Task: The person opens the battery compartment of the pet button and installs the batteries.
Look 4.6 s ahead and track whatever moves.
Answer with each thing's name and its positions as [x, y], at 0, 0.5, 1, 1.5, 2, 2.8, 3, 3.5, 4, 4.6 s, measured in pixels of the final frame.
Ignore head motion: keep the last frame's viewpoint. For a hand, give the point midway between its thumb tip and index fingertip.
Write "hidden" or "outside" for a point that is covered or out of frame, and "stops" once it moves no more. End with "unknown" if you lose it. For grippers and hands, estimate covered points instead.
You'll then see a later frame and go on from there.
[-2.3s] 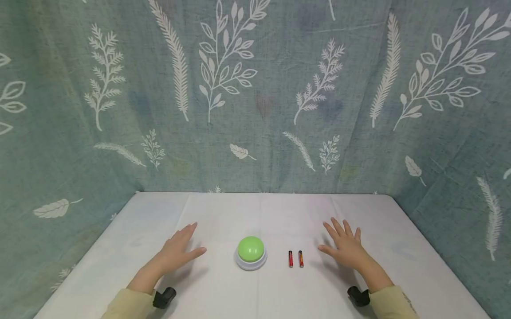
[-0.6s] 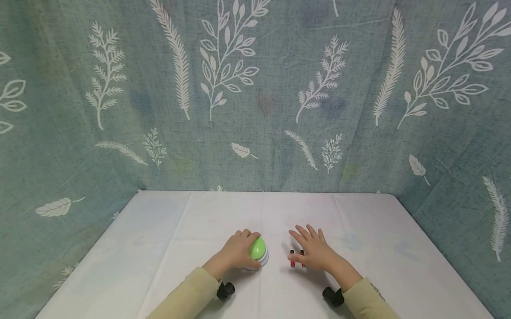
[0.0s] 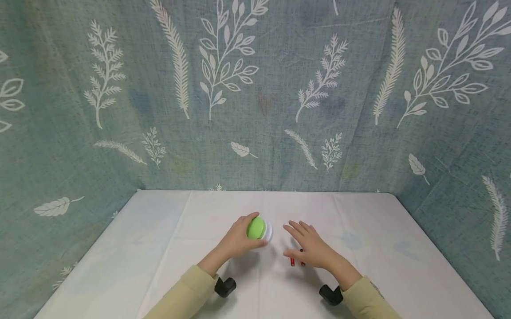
green and white pet button: [259, 230] [261, 225] [263, 223] [265, 224] [269, 227] [269, 233] [268, 236] stops
white battery cover: hidden hidden hidden hidden [269, 233] [269, 240] [269, 243] stops
left hand: [254, 227] [255, 220] [256, 218] [256, 218] [256, 225] [255, 234] stops

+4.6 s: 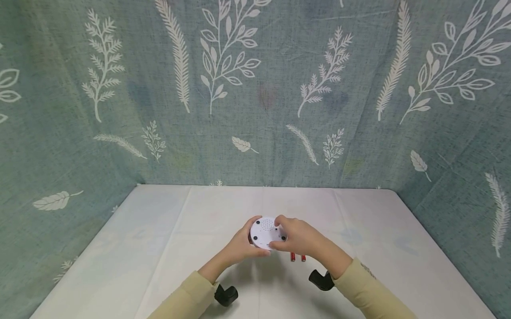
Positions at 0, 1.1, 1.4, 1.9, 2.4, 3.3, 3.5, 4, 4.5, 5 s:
green and white pet button: [267, 233] [265, 230] [264, 229] [263, 231] [264, 232] [265, 232] [264, 232] [258, 230] [256, 229] [253, 228]
white battery cover: [267, 241] [265, 237] [265, 236] [265, 235] [266, 234] [266, 229] [271, 224] [302, 220] [326, 241] [327, 255]
left hand: [256, 233] [255, 230] [253, 229] [253, 231] [253, 231] [255, 230] [254, 230] [247, 228] [244, 228] [242, 227]
right hand: [263, 235] [258, 233] [257, 232] [257, 233] [261, 233] [266, 228] [271, 225] [300, 220] [323, 243] [328, 256]

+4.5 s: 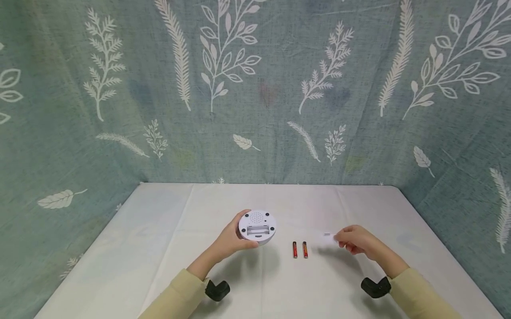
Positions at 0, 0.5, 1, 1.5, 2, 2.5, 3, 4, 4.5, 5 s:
white battery cover: [327, 238] [329, 252] stops
red and black battery: [305, 250] [305, 250] [305, 250] [305, 250] [305, 250] [305, 250] [306, 247] [307, 244] [308, 234] [298, 224]
right hand: [325, 240] [329, 253] [329, 255] [328, 253] [309, 243] [297, 244] [293, 248] [293, 245] [294, 234] [283, 227]

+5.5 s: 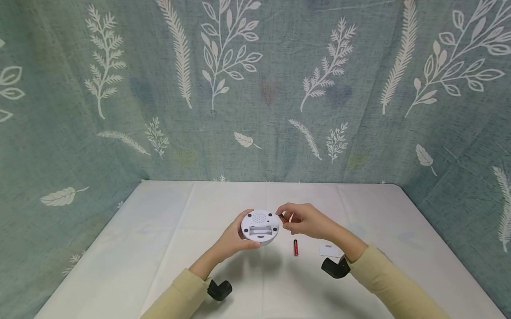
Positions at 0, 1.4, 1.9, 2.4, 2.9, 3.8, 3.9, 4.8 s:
red and black battery: [283, 219] [270, 229] [268, 230] [265, 232] [261, 232] stops
right hand: [270, 222] [262, 224] [264, 230] [261, 234] [260, 231] [255, 232] stops

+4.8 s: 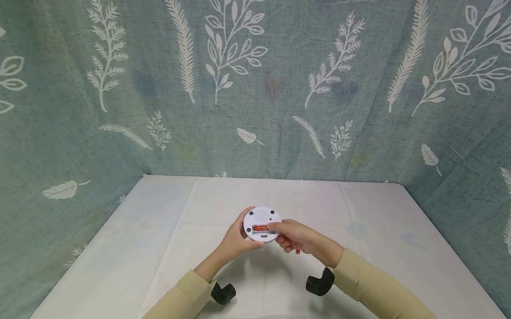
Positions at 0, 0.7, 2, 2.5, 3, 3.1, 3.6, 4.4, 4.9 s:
red and black battery: [298, 251] [298, 251] [298, 245] [296, 242] [296, 243] [296, 242] [295, 227] [270, 225] [268, 232]
right hand: [258, 230] [263, 225] [286, 241] [285, 243] [284, 244] [284, 243] [283, 228] [259, 224] [255, 230]

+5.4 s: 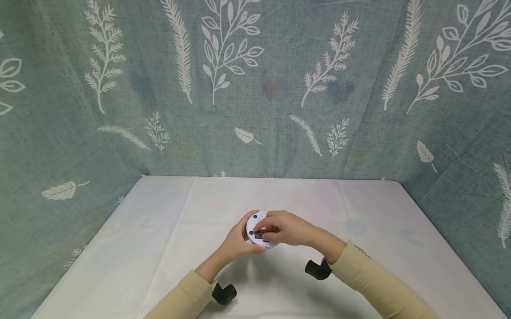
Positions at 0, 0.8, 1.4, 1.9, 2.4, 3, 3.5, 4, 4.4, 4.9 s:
left hand: [253, 227] [249, 223] [250, 225] [250, 224] [249, 225] [246, 222] stops
right hand: [250, 234] [249, 233] [249, 236] [251, 234] [253, 232] [277, 217] [306, 221] [317, 237] [318, 241] [318, 235]

